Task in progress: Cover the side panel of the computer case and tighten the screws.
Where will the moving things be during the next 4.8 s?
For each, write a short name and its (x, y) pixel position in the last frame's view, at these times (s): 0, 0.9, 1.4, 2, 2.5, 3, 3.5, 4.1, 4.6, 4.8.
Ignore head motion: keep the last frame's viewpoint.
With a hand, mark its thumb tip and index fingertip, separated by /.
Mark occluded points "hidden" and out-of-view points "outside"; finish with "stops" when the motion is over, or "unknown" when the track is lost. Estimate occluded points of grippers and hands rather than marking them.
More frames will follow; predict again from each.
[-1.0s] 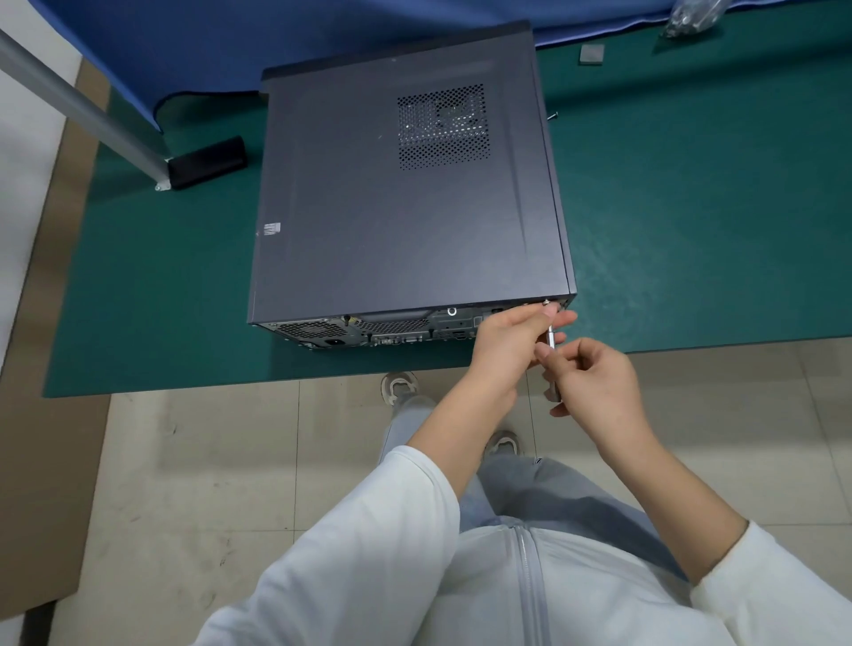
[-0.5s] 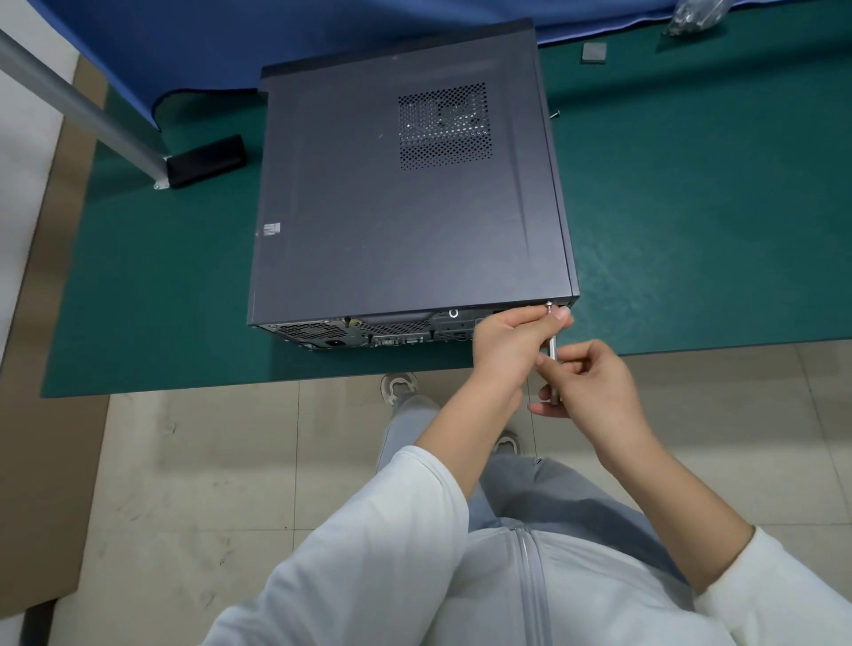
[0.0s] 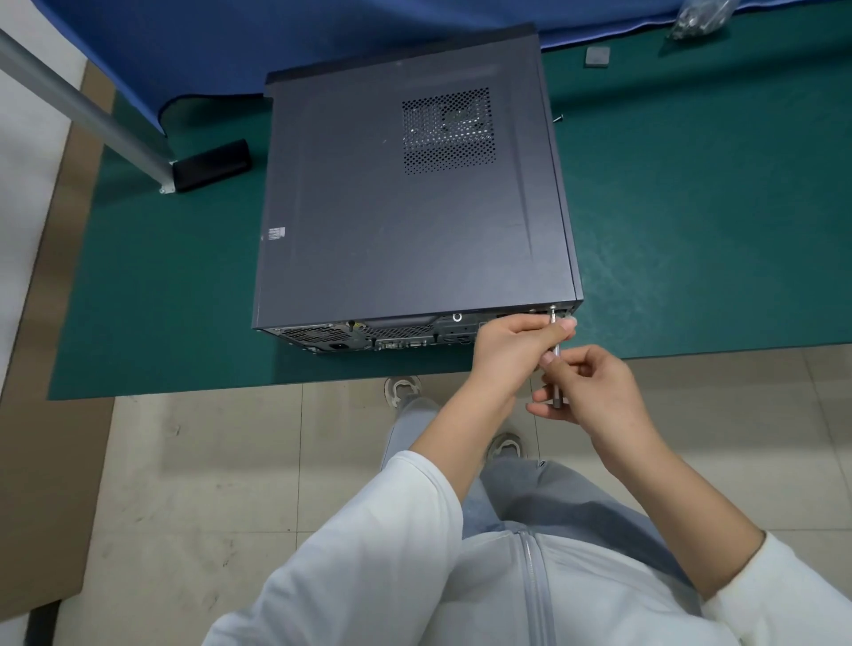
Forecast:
slim silver screwdriver: (556, 360) (554, 357) (561, 356) (558, 352) (557, 352) (555, 351) (557, 349) (341, 202) (245, 248) (270, 247)
left hand: (570, 322)/(564, 326) (572, 318)/(565, 325) (575, 316)/(569, 330) (512, 299)/(524, 259) (513, 297)/(523, 257) (515, 295)/(527, 257) (520, 295)/(530, 255) (332, 178)/(349, 180) (260, 234)/(247, 239) (288, 241)/(267, 239)
right hand: (541, 351)/(542, 360) (535, 356)/(542, 358) (545, 349)/(543, 361) (560, 339)/(549, 358) (551, 334)/(534, 349) (558, 330)/(547, 354) (556, 331)/(539, 356) (345, 204)/(328, 212) (318, 148)/(314, 143) (319, 150)/(316, 145)

